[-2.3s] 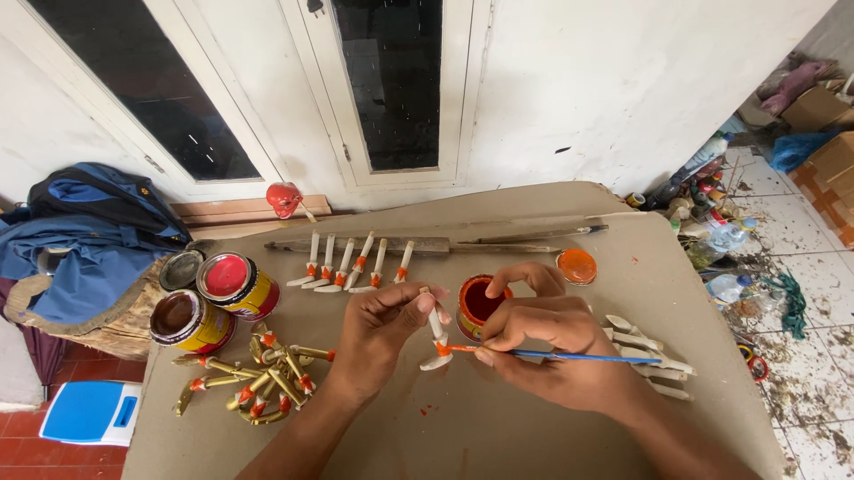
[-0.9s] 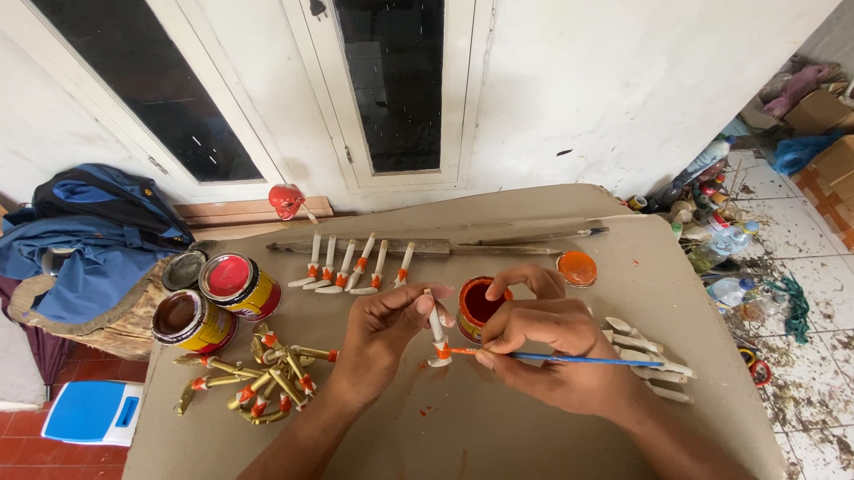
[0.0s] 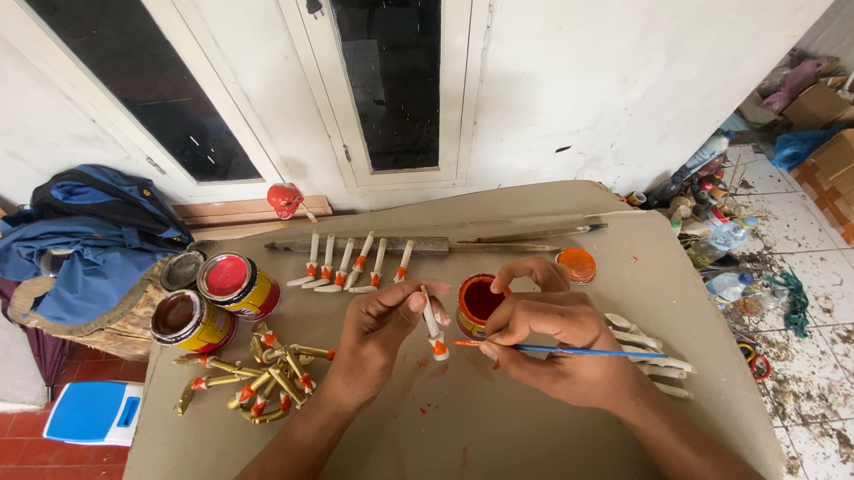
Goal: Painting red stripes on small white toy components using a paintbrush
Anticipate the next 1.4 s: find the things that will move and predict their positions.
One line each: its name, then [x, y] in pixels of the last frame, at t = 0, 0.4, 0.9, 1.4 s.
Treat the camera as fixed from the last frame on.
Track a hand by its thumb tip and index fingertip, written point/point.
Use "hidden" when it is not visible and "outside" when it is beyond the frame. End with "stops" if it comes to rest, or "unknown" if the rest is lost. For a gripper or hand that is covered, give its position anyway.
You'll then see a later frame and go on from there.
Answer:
left hand: [423, 296]/[443, 319] [423, 295]/[447, 313] [423, 295]/[445, 295] [423, 298]/[446, 295]

